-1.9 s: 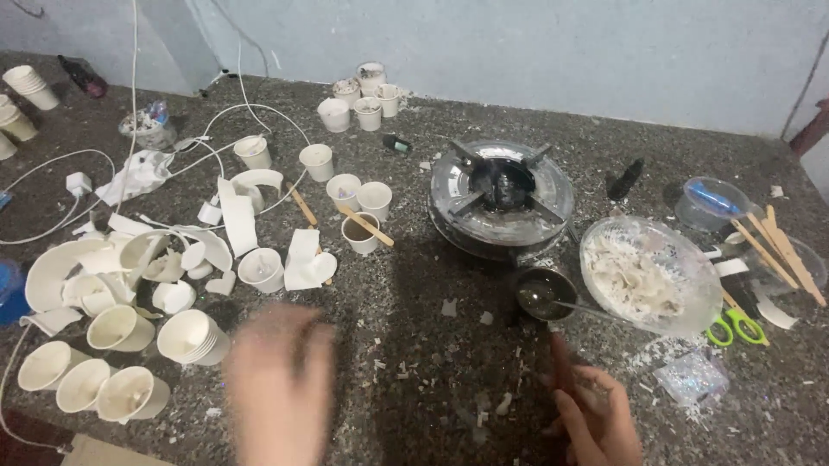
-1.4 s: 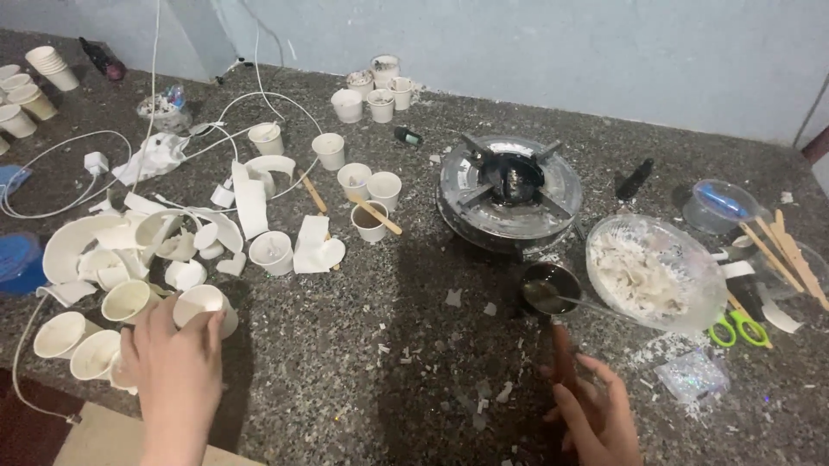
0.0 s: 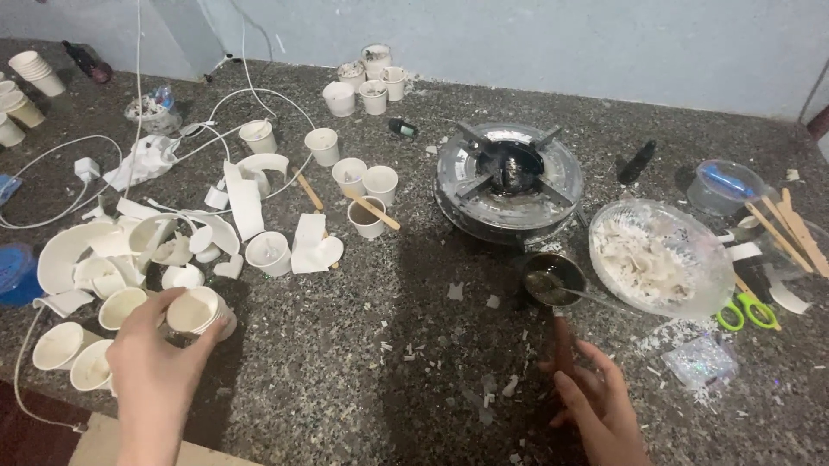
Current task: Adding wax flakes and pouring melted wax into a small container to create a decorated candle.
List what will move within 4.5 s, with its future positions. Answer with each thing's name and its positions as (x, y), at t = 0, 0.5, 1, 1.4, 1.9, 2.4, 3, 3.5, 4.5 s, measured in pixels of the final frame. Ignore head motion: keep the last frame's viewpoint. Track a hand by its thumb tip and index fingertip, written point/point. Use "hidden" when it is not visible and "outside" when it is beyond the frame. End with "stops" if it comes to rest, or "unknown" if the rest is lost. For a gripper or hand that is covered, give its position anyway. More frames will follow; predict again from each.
white paper cup: (196, 312) (209, 310) (206, 311) (202, 302) (180, 294) (467, 270) (478, 270) stops
stack of white paper cups: (207, 316) (224, 318) (222, 316) (233, 319) stops
small black pot with wooden handle: (553, 281) (553, 281) (553, 281) (553, 281) (553, 281) (552, 280) (563, 286) (574, 291) (518, 247)
metal spoon: (579, 293) (579, 293) (579, 293) (579, 293) (579, 293) (579, 293) hidden hidden (459, 228)
left hand: (220, 321)/(181, 295) (237, 322)/(189, 283) (227, 319)/(167, 265) (221, 314)/(175, 268) (213, 311)/(125, 260) (483, 286)/(463, 237) (623, 334)/(620, 268) (644, 255)/(640, 257) (473, 234)/(451, 226)
right hand: (563, 376)/(577, 342) (563, 375)/(575, 340) (565, 374)/(577, 342) (563, 374)/(573, 343) (568, 377)/(578, 342) (578, 330)/(550, 339) (600, 337)/(604, 376) (611, 337)/(580, 353) (533, 299)/(537, 298)

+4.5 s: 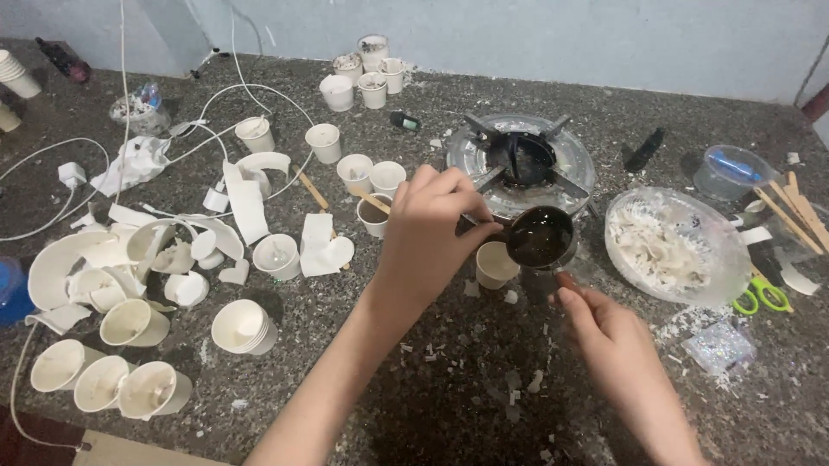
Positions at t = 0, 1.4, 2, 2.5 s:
small black pot with wooden handle: (541, 239) (531, 236) (579, 249) (597, 279)
left hand: (500, 229)/(477, 222) (481, 248)/(457, 250) (543, 278)/(531, 267) (602, 330)/(591, 316)
right hand: (562, 292)/(561, 291) (545, 309)/(553, 296) (608, 317)/(579, 327) (622, 332)/(591, 351)

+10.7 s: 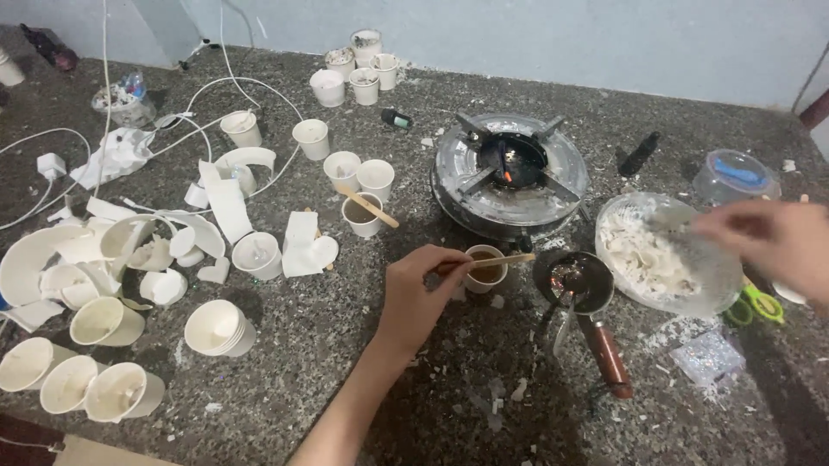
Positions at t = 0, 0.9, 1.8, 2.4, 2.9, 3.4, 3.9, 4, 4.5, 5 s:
wooden craft stick: (497, 261) (496, 263) (492, 262) (490, 247) (492, 242) (497, 240) (489, 246) (490, 244) (493, 251) (495, 253)
right hand: (742, 245)/(738, 240) (646, 258)/(668, 261) (531, 260)/(517, 248) (495, 260)/(490, 245) (489, 260)/(489, 250) (492, 258)/(492, 245) (490, 263)/(491, 243) (487, 267)/(481, 248) (523, 243)/(511, 241) (528, 247)/(520, 236)

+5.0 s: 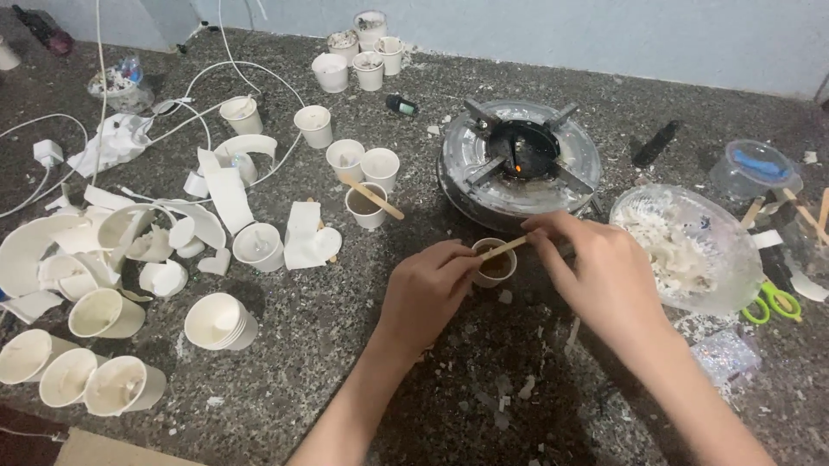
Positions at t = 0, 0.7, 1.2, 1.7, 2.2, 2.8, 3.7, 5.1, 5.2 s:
small clear bag of glitter: (725, 357) (725, 357) (725, 357) (718, 359) (735, 350) (756, 328) (549, 259) hidden hidden
left hand: (474, 270)/(477, 263) (521, 280)/(476, 223) (478, 258)/(474, 242) (472, 260)/(478, 247) (474, 262)/(476, 246) (468, 258)/(473, 246) stops
right hand: (539, 241)/(531, 230) (587, 215)/(597, 243) (796, 301)/(808, 295) (719, 360)/(749, 348) (757, 339)/(755, 337) (753, 297)/(715, 306) (532, 253)/(529, 254) (515, 254)/(517, 267) (517, 253)/(517, 267)

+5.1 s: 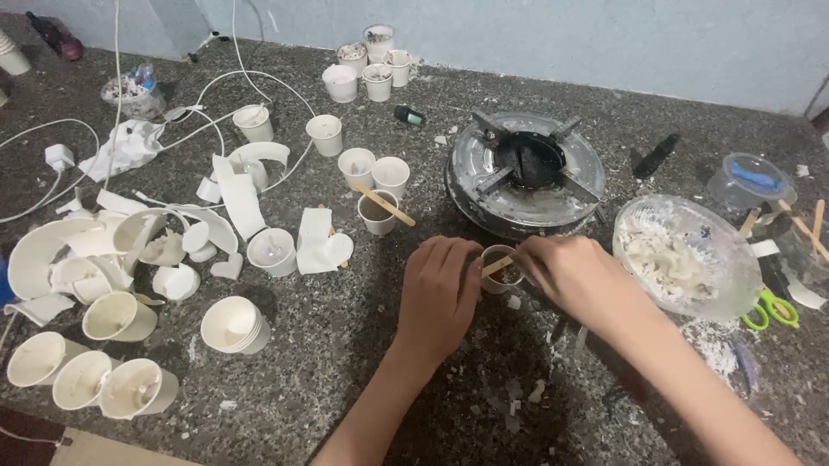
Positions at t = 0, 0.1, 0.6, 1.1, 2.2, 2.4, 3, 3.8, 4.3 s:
white paper cup: (500, 271) (500, 271) (500, 271) (500, 271) (504, 268) (504, 269) (474, 275) (402, 302) (396, 298)
wooden craft stick: (501, 264) (501, 264) (501, 264) (501, 264) (509, 258) (508, 259) (479, 263) (411, 289) (404, 285)
small clear bag of glitter: hidden hidden hidden hidden (704, 332) (757, 351) (669, 298) hidden hidden
left hand: (479, 258)/(482, 251) (480, 259)/(482, 251) (481, 259)/(481, 250) (480, 260)/(480, 250) (523, 287)/(491, 246) (522, 285)/(491, 248) (492, 289)/(461, 260) (419, 314)/(390, 286) (415, 313)/(384, 277)
right hand: (524, 260)/(524, 273) (526, 259)/(525, 273) (523, 262)/(521, 269) (523, 263)/(519, 270) (705, 298)/(692, 296) (768, 321)/(756, 322) (663, 259)/(642, 281) (358, 185)/(388, 198) (382, 186)/(402, 186)

